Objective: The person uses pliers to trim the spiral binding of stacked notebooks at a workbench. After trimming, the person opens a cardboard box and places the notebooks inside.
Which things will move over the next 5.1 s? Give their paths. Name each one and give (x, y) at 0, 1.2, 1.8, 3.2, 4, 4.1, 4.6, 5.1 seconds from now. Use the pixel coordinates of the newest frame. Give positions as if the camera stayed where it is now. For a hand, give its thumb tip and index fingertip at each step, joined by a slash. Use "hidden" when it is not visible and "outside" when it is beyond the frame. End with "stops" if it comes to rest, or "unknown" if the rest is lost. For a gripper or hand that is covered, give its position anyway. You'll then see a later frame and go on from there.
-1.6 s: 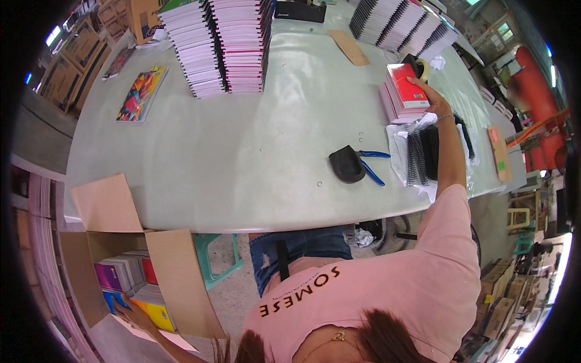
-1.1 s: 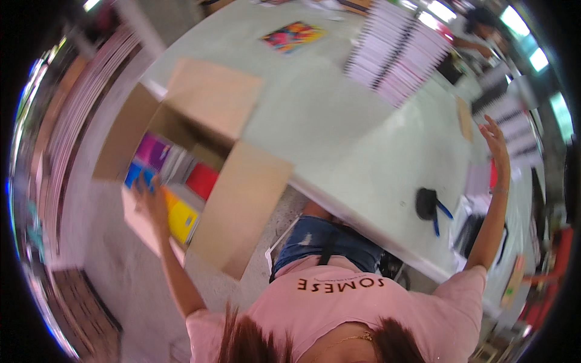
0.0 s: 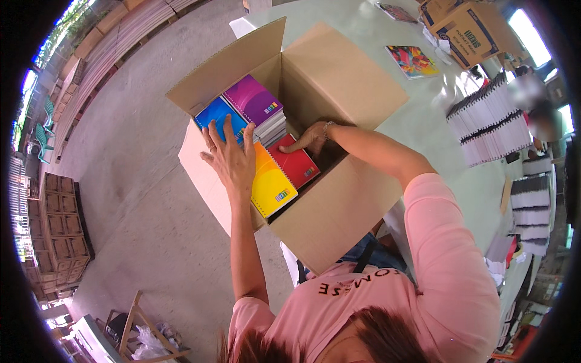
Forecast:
stack of red spiral notebooks: (294, 162) (280, 167) (286, 163) (311, 131) (527, 239) (528, 250) (518, 255) (515, 252)
left hand: (253, 126)/(227, 119) (240, 132)/(216, 123) (245, 130)/(220, 120) (246, 125)/(221, 115) (220, 118)/(202, 107) (216, 118)/(198, 107) (210, 117)/(194, 103) (223, 135)/(214, 118)
right hand: (279, 150)/(284, 161) (262, 152)/(264, 158) (274, 155)/(274, 162) (295, 126)/(293, 127) (538, 230)/(531, 224) (540, 241)/(532, 237) (528, 246)/(518, 248) (527, 237)/(527, 241)

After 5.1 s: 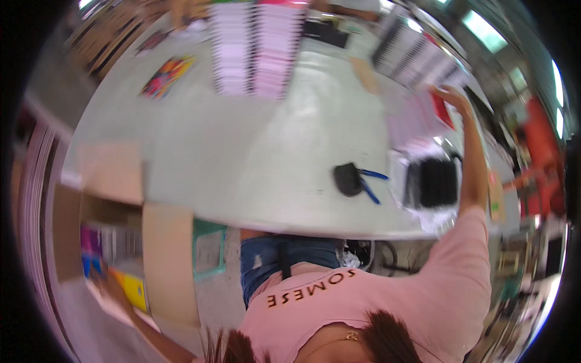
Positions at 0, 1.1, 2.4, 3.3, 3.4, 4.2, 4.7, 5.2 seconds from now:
stack of red spiral notebooks: hidden (176, 226) (182, 221) (177, 223) (178, 223) (150, 223) (93, 171) (443, 72)
left hand: (107, 269)/(95, 263) (110, 250)/(98, 256) (109, 252)/(99, 257) (110, 249)/(99, 253) (111, 249)/(99, 255) (110, 249)/(98, 255) (108, 251)/(96, 251) (100, 254)/(89, 256)
right hand: (431, 86)/(438, 88) (179, 235)/(180, 229) (185, 229)/(179, 234) (171, 237)/(176, 235) (178, 235)/(177, 234) (146, 231)/(154, 217) (109, 117)/(116, 125) (461, 60)/(443, 58)

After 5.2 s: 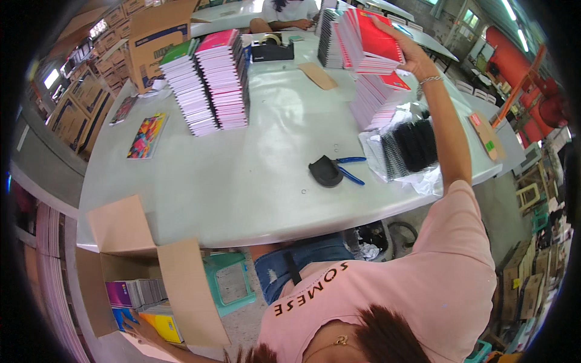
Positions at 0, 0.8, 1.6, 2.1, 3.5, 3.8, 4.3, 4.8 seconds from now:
stack of red spiral notebooks: (370, 41) (394, 64) stops
stack of yellow spiral notebooks: (162, 325) (162, 325) (162, 325) (172, 317) (167, 325) (157, 319) (221, 160) (343, 116)
left hand: (131, 308)/(121, 313) (130, 310)/(118, 314) (133, 306)/(124, 311) (127, 312)/(126, 316) (127, 325)/(129, 322) (125, 327)/(127, 321) (129, 330)/(125, 326) (126, 326)/(124, 324)
right hand: (379, 22)/(365, 28) (394, 47)/(388, 60) (165, 267)/(154, 257) (150, 314)/(171, 316) (153, 327)/(168, 326) (147, 318)/(155, 318) (230, 142)/(220, 146) (345, 103)/(339, 109)

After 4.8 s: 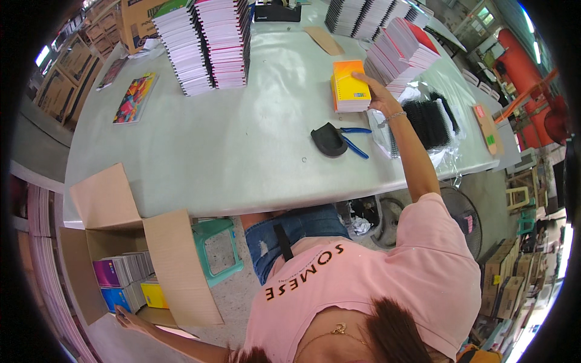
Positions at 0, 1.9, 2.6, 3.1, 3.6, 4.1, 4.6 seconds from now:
stack of yellow spiral notebooks: (154, 294) (175, 283) (173, 290) stops
left hand: (116, 306)/(114, 304) (127, 295)/(122, 298) stops
right hand: (353, 72)/(346, 78) (154, 299)/(167, 288) (141, 298)/(157, 292) (143, 297)/(161, 288) (147, 295)/(167, 296) (143, 292)/(163, 293) (155, 299)/(163, 297)

